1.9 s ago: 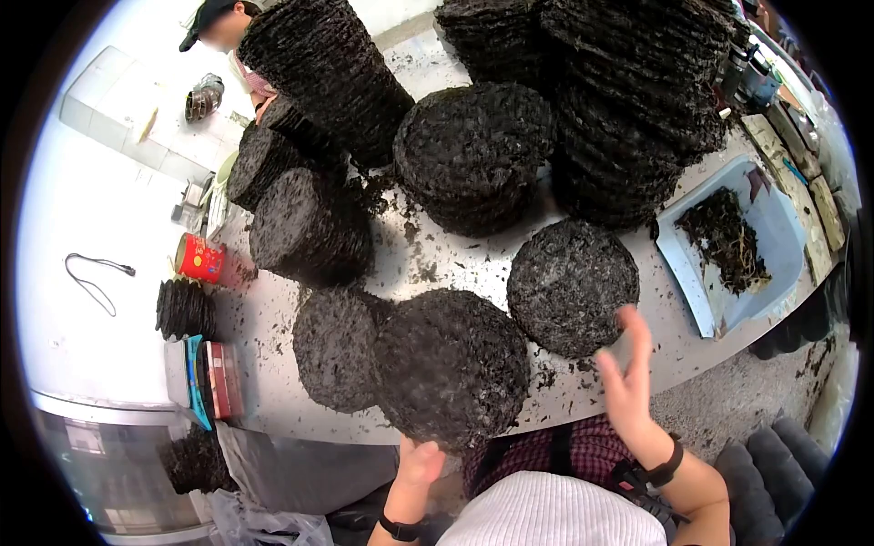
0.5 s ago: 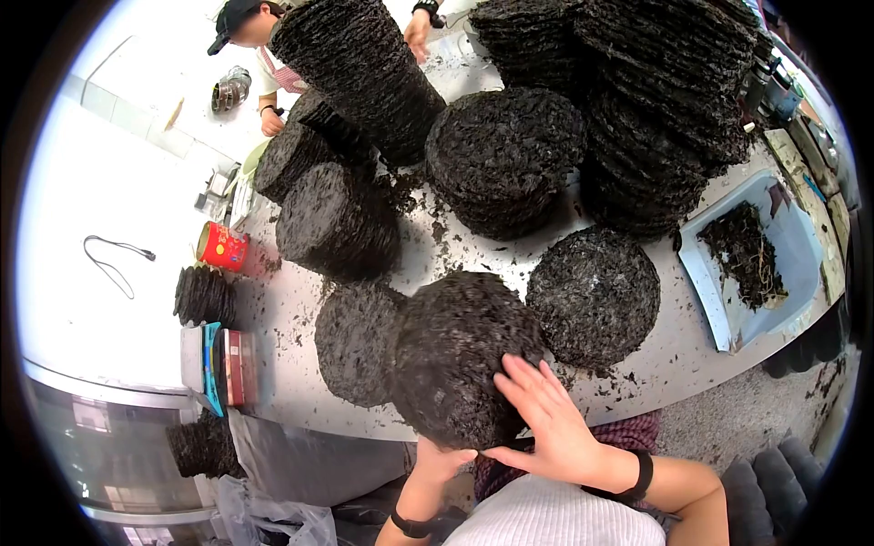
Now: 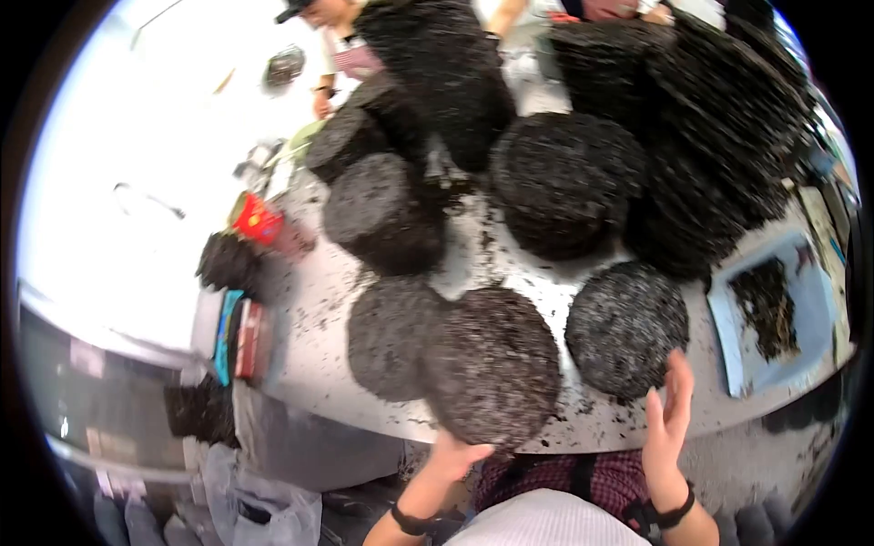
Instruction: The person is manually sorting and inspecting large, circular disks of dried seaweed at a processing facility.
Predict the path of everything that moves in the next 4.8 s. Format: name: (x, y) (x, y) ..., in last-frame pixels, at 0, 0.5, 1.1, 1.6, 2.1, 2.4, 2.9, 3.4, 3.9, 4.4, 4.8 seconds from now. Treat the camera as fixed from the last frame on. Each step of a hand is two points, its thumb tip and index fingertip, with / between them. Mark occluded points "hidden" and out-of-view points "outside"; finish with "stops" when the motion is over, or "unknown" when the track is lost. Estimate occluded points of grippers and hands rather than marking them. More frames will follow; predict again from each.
small stack of dried seaweed disks: (490, 369) (496, 379) (495, 374) (494, 387) (485, 380) (490, 385) (490, 380) (484, 373) (488, 369) (489, 373) (482, 374)
dried seaweed disk: (490, 366) (504, 377) (635, 326) (635, 326) (635, 326) hidden hidden hidden hidden hidden hidden
dried seaweed disk: hidden hidden (484, 369) (495, 385) (572, 347) (625, 325) (625, 325) (625, 325) hidden hidden hidden
dried seaweed disk: hidden hidden hidden hidden (488, 378) (492, 383) (488, 376) (520, 373) (639, 322) (632, 325) (632, 325)
dried seaweed disk: hidden hidden hidden hidden hidden hidden hidden hidden (489, 368) (501, 369) (554, 352)
left hand: (493, 448)/(480, 400) (520, 467)/(506, 421) (499, 459)/(475, 399) (512, 472)/(495, 416) (500, 459)/(478, 409) (470, 435)/(476, 402) (488, 435)/(482, 406) (523, 446)/(504, 406) (489, 437)/(471, 394) (489, 446)/(490, 395) (463, 454)/(464, 394)
right hand: (649, 397)/(672, 359) (532, 471)/(538, 412) (673, 397)/(692, 368) (527, 474)/(530, 426) (607, 435)/(610, 395) (600, 357)/(605, 344) (619, 299)/(621, 295) (551, 459)/(547, 416) (690, 373)/(716, 342) (526, 458)/(526, 418) (606, 425)/(605, 391)

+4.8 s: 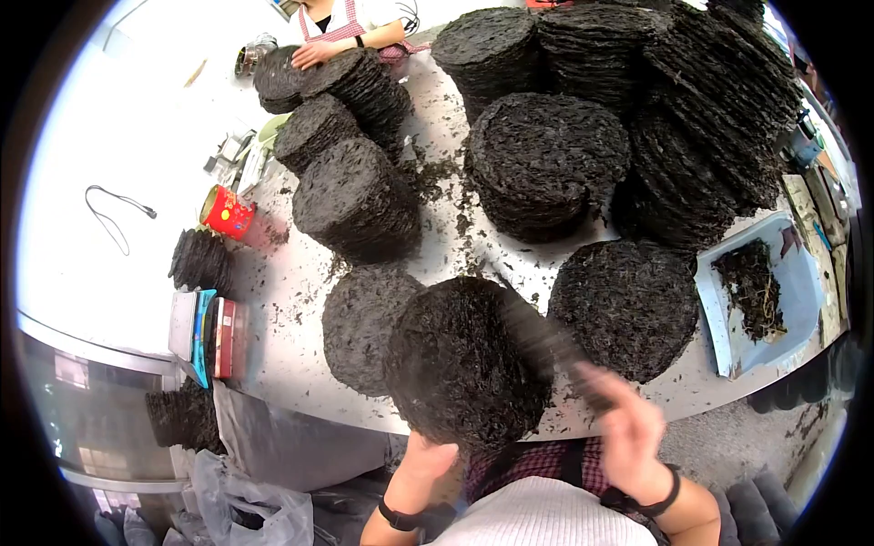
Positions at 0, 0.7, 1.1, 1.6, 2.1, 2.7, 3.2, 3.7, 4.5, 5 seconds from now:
small stack of dried seaweed disks: (467, 364) (476, 369) (474, 359) (466, 364) (465, 364) (494, 351) (600, 298) hidden hidden hidden
thick stack of dried seaweed disks: (624, 310) (624, 310) (624, 310) (624, 310) (624, 310) (624, 310) (624, 310) (621, 304) (640, 340) (676, 172)
dried seaweed disk: (544, 339) (631, 311) hidden hidden hidden hidden hidden hidden hidden hidden
dried seaweed disk: (467, 363) (494, 365) (634, 297) (627, 307) (627, 307) hidden hidden hidden hidden hidden
dried seaweed disk: hidden hidden (472, 359) (473, 358) (578, 299) (639, 307) (639, 307) hidden hidden hidden
left hand: (454, 449)/(450, 386) (487, 463)/(481, 395) (458, 448)/(448, 387) (470, 460)/(473, 392) (460, 441)/(456, 389) (458, 427)/(465, 379) (566, 382)/(567, 335) (594, 340)/(548, 289) (559, 360)/(522, 320) (494, 180)/(485, 139)
right hand: (602, 413)/(599, 378) (523, 456)/(518, 420) (701, 366)/(699, 345) (522, 456)/(517, 427) (635, 401)/(636, 364) (703, 365)/(711, 339) (709, 358)/(716, 332) (679, 322)/(703, 289) (704, 352)/(682, 338) (793, 222)/(723, 198)

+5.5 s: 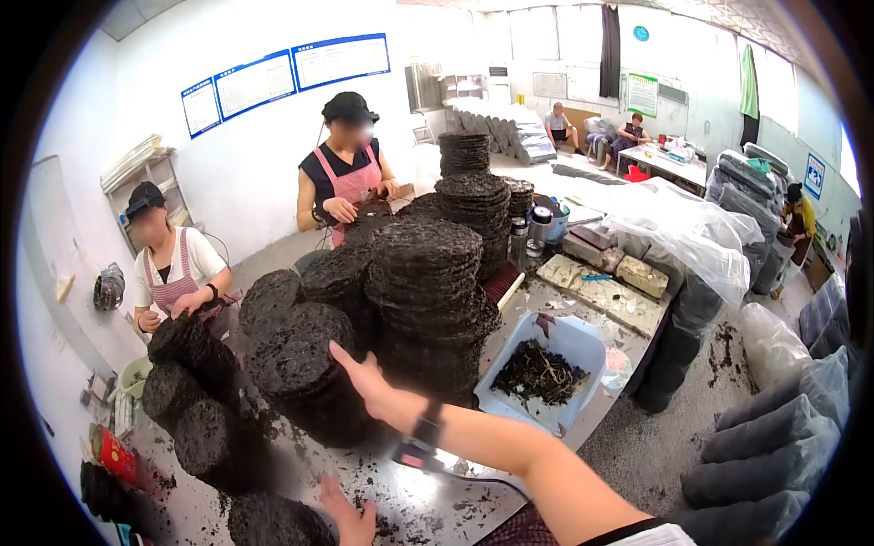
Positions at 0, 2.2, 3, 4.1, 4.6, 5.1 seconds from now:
clear water bottle: (518, 244) (554, 248) (449, 504) (463, 502) stops
steel bottle lid with blue loop: (519, 224) (543, 214) (430, 489) (460, 495) (441, 487) (453, 492)
left hand: (372, 503)/(336, 474) (441, 502)/(428, 470) (482, 512)/(470, 493) (478, 513)/(486, 474) (474, 518)/(470, 474) (480, 517)/(487, 487)
right hand: (333, 349)/(372, 357) (573, 167)/(553, 184) (501, 499)/(485, 461) (464, 521)/(454, 488) (461, 520)/(458, 477) (465, 527)/(457, 491)

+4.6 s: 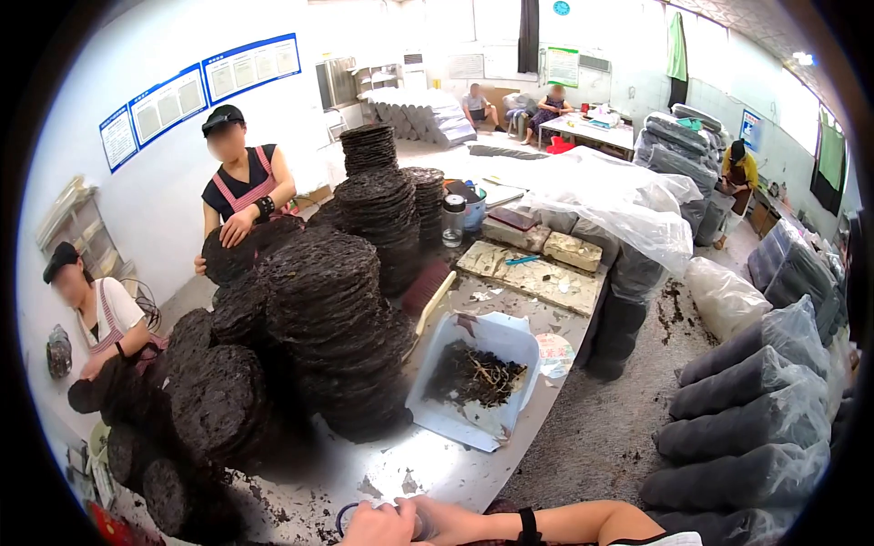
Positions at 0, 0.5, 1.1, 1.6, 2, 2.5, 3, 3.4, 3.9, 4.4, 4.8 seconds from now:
clear water bottle: (414, 526) (418, 528) (424, 530) (423, 531) (421, 532) (420, 518) (429, 512) (417, 528) (412, 527) (401, 540) outside
steel bottle lid with blue loop: (382, 521) (397, 524) (413, 526) (421, 526) (414, 528) (343, 539) outside (335, 545) stops
left hand: outside/(406, 506) outside/(428, 516) outside/(439, 533) outside/(417, 511) outside/(397, 505) (356, 535)/(325, 519) outside/(332, 531) outside/(355, 536) stops
right hand: outside/(400, 506) outside/(404, 518) outside/(407, 509) (423, 543)/(409, 512) (429, 545)/(413, 505) (420, 541)/(407, 499) (421, 543)/(383, 486) (412, 533)/(381, 504) (415, 541)/(382, 522) outside outside

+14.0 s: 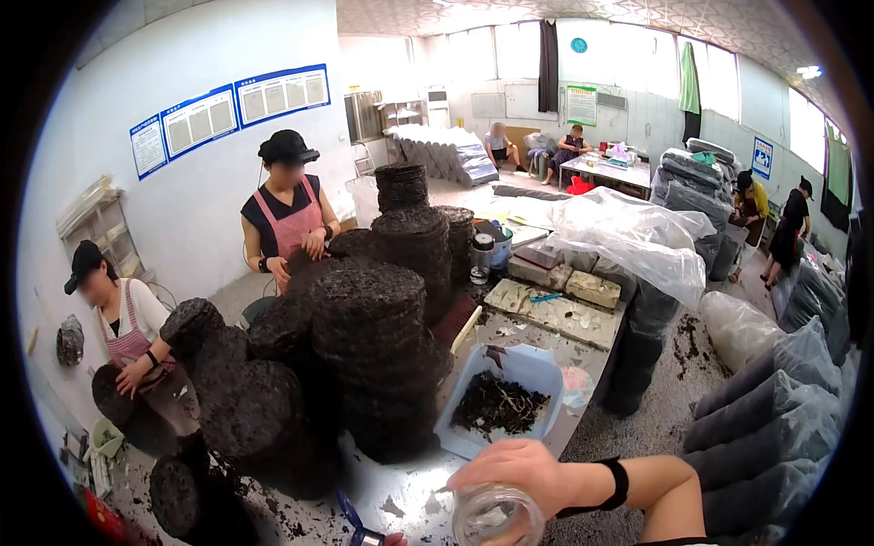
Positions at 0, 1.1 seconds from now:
clear water bottle: (496, 516) (478, 531)
steel bottle lid with blue loop: (366, 539) (460, 527)
left hand: outside/(372, 544) outside/(458, 507)
right hand: (480, 544)/(458, 488) outside/(476, 512)

